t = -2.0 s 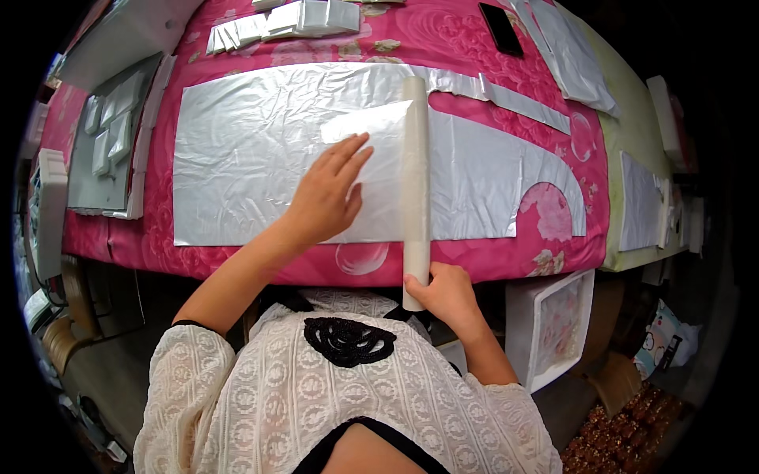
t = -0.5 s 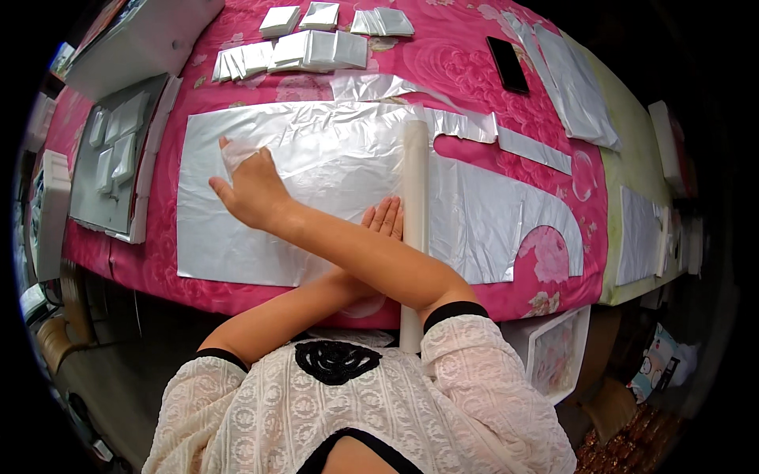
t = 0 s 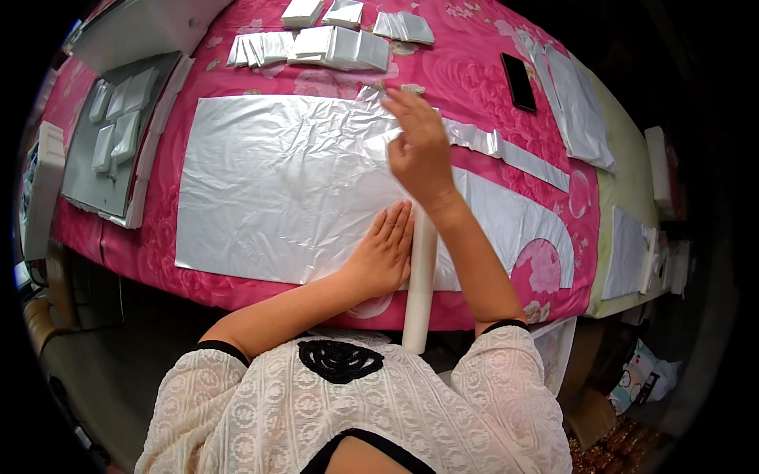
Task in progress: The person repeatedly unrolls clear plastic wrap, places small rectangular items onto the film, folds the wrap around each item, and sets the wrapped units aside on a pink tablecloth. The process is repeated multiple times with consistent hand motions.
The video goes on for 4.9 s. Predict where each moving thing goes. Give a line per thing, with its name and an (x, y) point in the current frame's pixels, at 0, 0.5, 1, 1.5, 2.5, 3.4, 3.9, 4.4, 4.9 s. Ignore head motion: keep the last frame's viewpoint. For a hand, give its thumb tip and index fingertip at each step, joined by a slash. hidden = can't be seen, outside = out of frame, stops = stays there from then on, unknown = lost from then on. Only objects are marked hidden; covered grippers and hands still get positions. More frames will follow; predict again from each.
white plastic pipe: (423, 231) (423, 231) (423, 231) (363, 228) (222, 219) (289, 204) (289, 269) (291, 275) (291, 323)
clear plastic bag: (314, 184) (329, 182) (318, 190) (291, 184) (231, 184) (302, 161) (310, 230) (310, 239) (409, 187)
left hand: (408, 256)/(409, 215) (403, 258)/(407, 214) (403, 262)/(410, 211) (291, 247)/(274, 195) (233, 311)/(210, 284) (257, 270)/(277, 256) (263, 328)/(282, 325) (263, 336)/(283, 326) (248, 358)/(254, 347)
right hand: (401, 136)/(386, 101) (504, 128)/(505, 121) (440, 263)/(449, 223) (319, 306)/(297, 271) (192, 168)/(193, 126) (257, 173)/(279, 158) (376, 134)/(378, 130) (346, 175)/(352, 180) (467, 124)/(464, 126)

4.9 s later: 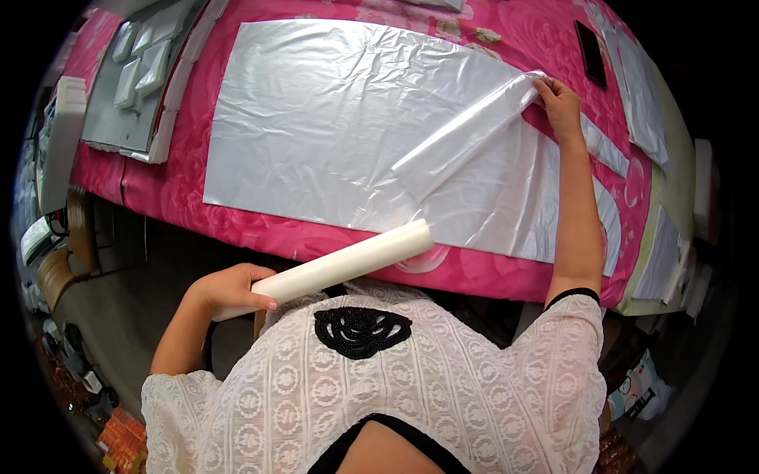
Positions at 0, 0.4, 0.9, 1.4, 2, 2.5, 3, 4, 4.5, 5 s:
white plastic pipe: (326, 270) (394, 185) (395, 183) (496, 96) (393, 119) (394, 57) stops
clear plastic bag: (465, 136) (414, 143) (414, 136) (398, 149) (399, 155) (391, 171) (395, 195) (402, 139) (403, 132) (390, 198)
left hand: (277, 309)/(283, 295) (375, 207)/(393, 165) (381, 284)/(400, 225) (381, 284)/(407, 224) (389, 284)/(408, 236) (367, 277)/(380, 260) (368, 262)/(389, 202) (396, 210)/(395, 152) (377, 176)/(384, 166) (364, 231)/(385, 201)
right hand: (535, 80)/(531, 82) (453, 67)/(452, 70) (464, 70)/(470, 50) (518, 140)/(525, 110) (425, 130)/(401, 108) (430, 142)/(403, 117) (407, 200)/(389, 181) (415, 160)/(429, 135) (427, 155)/(411, 127) (413, 203)/(398, 193)

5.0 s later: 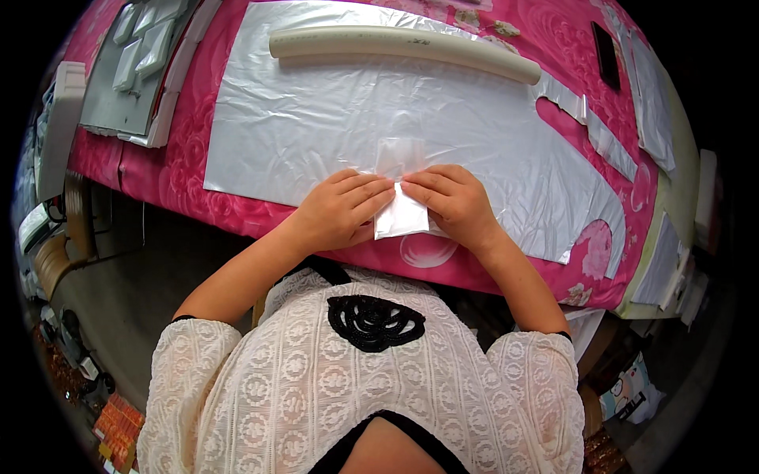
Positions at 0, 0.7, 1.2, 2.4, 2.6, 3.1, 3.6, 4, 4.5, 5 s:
white plastic pipe: (409, 44) (409, 44) (409, 44) (409, 44) (409, 44) (431, 101) (489, 172) (503, 179) (515, 174) (494, 186)
clear plastic bag: (401, 190) (405, 144) (406, 143) (507, 3) (508, 10) (514, 6) stops
clear plastic bag: hidden hidden hidden hidden hidden (397, 126) (397, 126) (430, 133) (397, 151) (362, 118)
left hand: (371, 222)/(394, 192) (399, 168)/(403, 115) (425, 192)/(405, 113) (334, 235)/(338, 206) (340, 234)/(347, 206) (374, 220)/(386, 178) (468, 237)/(493, 182) (483, 240)/(509, 191) (380, 139)/(381, 139) (254, 110)/(263, 98)
right hand: (423, 195)/(408, 184) (418, 145)/(426, 169) (433, 177)/(448, 171) (522, 9)/(517, 12) (513, 18)/(527, 22) (469, 181)/(479, 148) (581, 205)/(594, 189) (612, 229)/(617, 230) (455, 269)/(477, 251) (454, 280)/(469, 284)

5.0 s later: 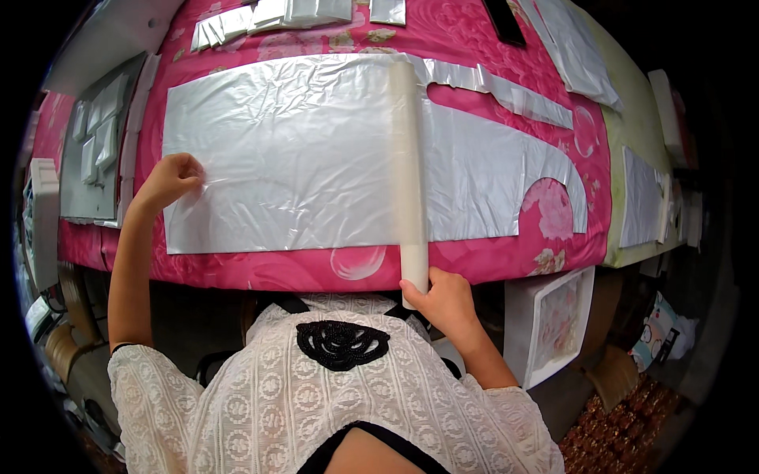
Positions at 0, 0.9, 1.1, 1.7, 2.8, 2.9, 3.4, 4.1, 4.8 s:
white plastic pipe: (410, 184) (410, 178) (411, 178) (411, 178) (411, 178) (412, 181) (256, 194) (189, 220) (221, 206)
clear plastic bag: (296, 160) (302, 153) (303, 152) (311, 152) (287, 153) (286, 156) (252, 160) (211, 169) (251, 153)
left hand: (192, 181)/(197, 169) (390, 194)/(388, 150) unknown
right hand: (402, 283)/(423, 284) (410, 142)/(416, 163) (426, 70)/(408, 79) (619, 88)/(604, 69) (418, 204)/(413, 163) (419, 209)/(411, 169) (257, 264)/(225, 235) (167, 175)/(176, 127) (192, 149)/(208, 122)

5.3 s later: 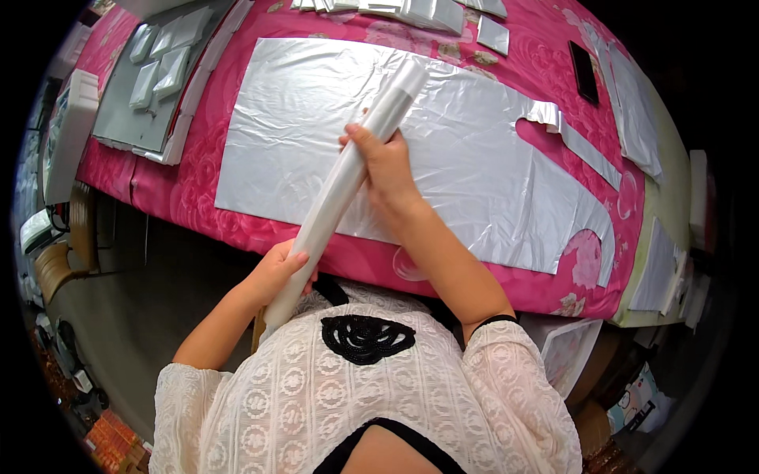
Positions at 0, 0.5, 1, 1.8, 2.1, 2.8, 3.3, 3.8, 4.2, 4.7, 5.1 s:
white plastic pipe: (342, 190) (337, 224) (315, 257) (398, 181) (398, 181) (427, 205) (418, 80) stops
clear plastic bag: (362, 156) (366, 186) (422, 161) (416, 151) (416, 151) (406, 163) (399, 182) (396, 205) (392, 216) (415, 150) (410, 156)
left hand: (308, 250)/(321, 251) (301, 281)/(317, 277) (280, 306)/(293, 297) (382, 271)/(406, 220) (388, 289)/(404, 229) (395, 295)/(407, 243) (384, 298)/(409, 262) (371, 291)/(377, 272) (371, 223)/(392, 197) (397, 201)/(398, 153) (402, 224)/(403, 172)
right hand: (354, 126)/(367, 116) (427, 106)/(422, 114) (496, 101)/(496, 106) (450, 87)/(452, 87) (462, 99)/(470, 81) (472, 222)/(465, 190) (446, 97)/(437, 66) (416, 227)/(399, 209) (413, 218)/(399, 198) (421, 174)/(423, 186) (418, 183)/(431, 151)

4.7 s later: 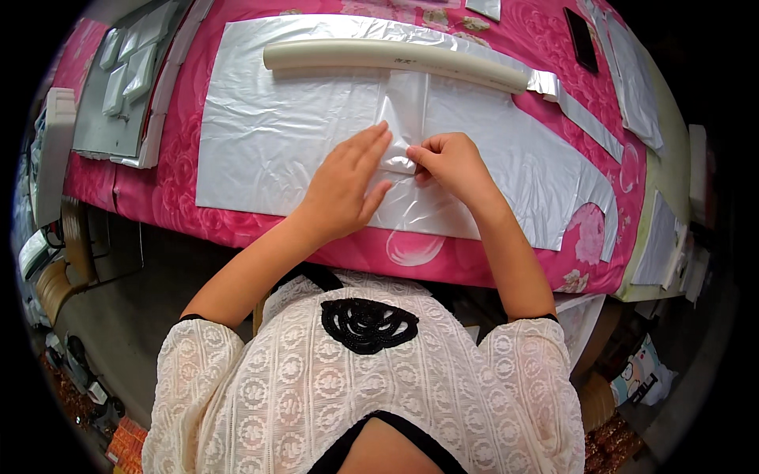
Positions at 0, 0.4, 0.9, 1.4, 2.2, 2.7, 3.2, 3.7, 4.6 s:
white plastic pipe: (401, 57) (401, 57) (401, 57) (401, 57) (401, 57) (401, 57) (401, 57) (401, 57) (412, 90)
clear plastic bag: (403, 124) (398, 131) (402, 129) (397, 156) (396, 146) (397, 148) (382, 131) (366, 115) (494, 6)
left hand: (386, 182)/(384, 130) (394, 204)/(391, 150) (375, 174)/(378, 165) (377, 197)/(381, 157) (418, 181)/(405, 115) (409, 190)/(389, 118) (293, 268)/(305, 270) (293, 243)/(290, 220) (340, 235)/(351, 206)
right hand: (410, 151)/(414, 163) (408, 160)/(420, 125) (426, 151)/(408, 131) (416, 177)/(412, 170) (407, 152)/(416, 167) (417, 175)/(431, 157) (285, 242)/(290, 191) (394, 121)/(396, 113) (474, 153)/(482, 119)

